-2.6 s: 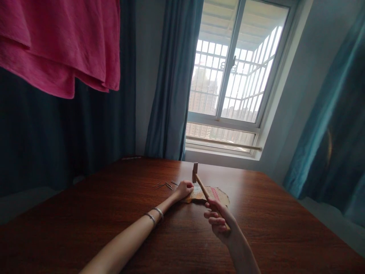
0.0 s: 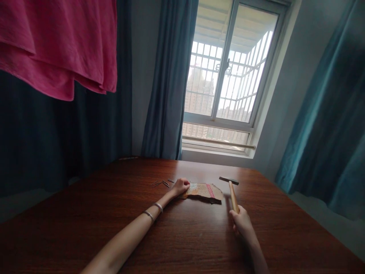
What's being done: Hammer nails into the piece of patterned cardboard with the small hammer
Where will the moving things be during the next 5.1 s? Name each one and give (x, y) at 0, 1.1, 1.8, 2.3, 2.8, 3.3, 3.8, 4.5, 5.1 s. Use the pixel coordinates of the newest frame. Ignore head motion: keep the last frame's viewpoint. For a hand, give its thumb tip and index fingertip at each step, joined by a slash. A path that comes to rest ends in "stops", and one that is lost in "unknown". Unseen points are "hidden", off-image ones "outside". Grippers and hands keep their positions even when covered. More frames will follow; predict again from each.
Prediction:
small wooden-handled hammer: (234, 199) (239, 206) (239, 207) stops
thin metal nail: hidden hidden hidden hidden (156, 184) (156, 184) (170, 170) (194, 176) (194, 181)
left hand: (189, 185)/(190, 186) (190, 186)/(191, 186) (187, 185)/(189, 176) (156, 178)/(156, 178) (155, 184)/(154, 184) (153, 185)/(154, 185) (170, 170)/(170, 171) (195, 177)/(194, 178) (183, 182)/(189, 176)
right hand: (231, 211)/(233, 211) (238, 216)/(238, 216) (240, 217)/(243, 220) (240, 216)/(242, 214) (245, 214)/(246, 213) (245, 216)/(245, 213) (235, 197)/(233, 192) (195, 176)/(193, 178) (195, 178)/(194, 179)

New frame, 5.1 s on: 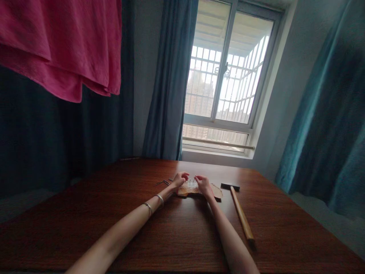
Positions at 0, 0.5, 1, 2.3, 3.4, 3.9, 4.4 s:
small wooden-handled hammer: (238, 207) (238, 207) (238, 207) (238, 207) (236, 201) (222, 186) (206, 183)
left hand: (183, 181)/(189, 176) (186, 183)/(191, 179) (186, 183)/(191, 180) (193, 182)/(193, 182) stops
right hand: (195, 177)/(194, 178) (194, 178)/(193, 179) (194, 179)/(192, 180) (194, 183)/(191, 184) (242, 218)/(242, 222) (233, 208)/(227, 210) (218, 201)/(213, 205)

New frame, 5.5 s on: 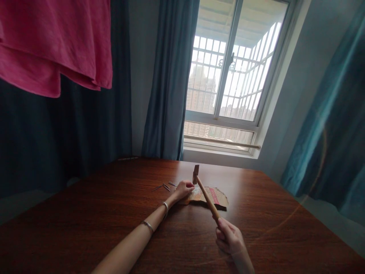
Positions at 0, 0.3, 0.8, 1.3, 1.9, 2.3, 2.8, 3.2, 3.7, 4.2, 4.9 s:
small wooden-handled hammer: (209, 202) (208, 201) (208, 201) (208, 199) (208, 200) (208, 201) (208, 200) (218, 202) (235, 212) (249, 220) (250, 221)
right hand: (220, 218)/(221, 230) (219, 218)/(221, 230) (220, 218)/(220, 228) (220, 216)/(217, 224) (220, 218)/(217, 223) (220, 218)/(221, 229) (220, 218)/(219, 228) (228, 224)/(225, 227) unknown

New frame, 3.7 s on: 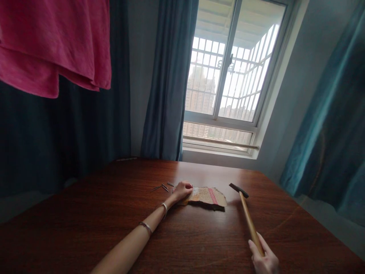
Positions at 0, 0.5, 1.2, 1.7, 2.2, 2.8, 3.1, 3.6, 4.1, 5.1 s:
small wooden-handled hammer: (233, 213) (247, 221) (248, 222) (249, 223) (248, 223) (249, 224) (250, 226) stops
thin metal nail: (157, 187) (157, 187) (157, 187) (157, 187) (157, 187) (156, 189) (162, 185) (195, 188) (199, 183) (196, 187)
left hand: (193, 189)/(193, 190) (193, 189)/(193, 190) (195, 189)/(194, 186) (186, 176)/(186, 178) (153, 189)/(152, 189) (152, 192)/(153, 191) (162, 187)/(161, 188) (194, 192)/(193, 193) (193, 187)/(193, 186) (196, 186)/(196, 184)

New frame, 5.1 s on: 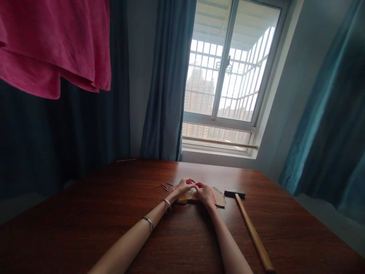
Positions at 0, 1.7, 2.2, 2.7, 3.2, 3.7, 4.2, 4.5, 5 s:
small wooden-handled hammer: (248, 222) (245, 212) (211, 197) (207, 199) stops
right hand: (195, 185)/(193, 186) (246, 221)/(249, 231) (216, 202)/(213, 210) (211, 202)/(209, 211) (210, 202)/(208, 210) (209, 202)/(207, 210) stops

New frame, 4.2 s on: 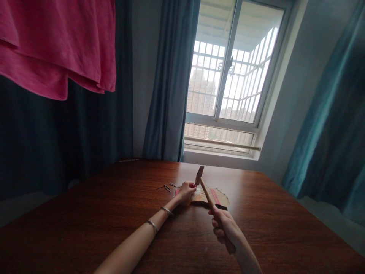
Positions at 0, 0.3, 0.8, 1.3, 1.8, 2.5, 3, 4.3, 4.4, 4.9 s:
small wooden-handled hammer: (211, 202) (210, 202) (209, 201) (209, 203) (211, 202) (244, 214) (245, 216) stops
left hand: (197, 189)/(197, 189) (196, 189)/(197, 188) (196, 189)/(197, 189) (196, 189)/(197, 189) (196, 189)/(197, 189) (196, 189)/(197, 189) (196, 189)/(197, 188) (198, 192)/(198, 180) (198, 192)/(197, 178) (194, 177)/(193, 175)
right hand: (213, 204)/(211, 212) (212, 203)/(210, 212) (211, 204)/(209, 213) (212, 204)/(209, 213) (214, 206)/(211, 212) (245, 224)/(243, 226) (247, 226)/(247, 226) (212, 189)/(211, 187) (210, 189)/(210, 189) (210, 192)/(210, 192)

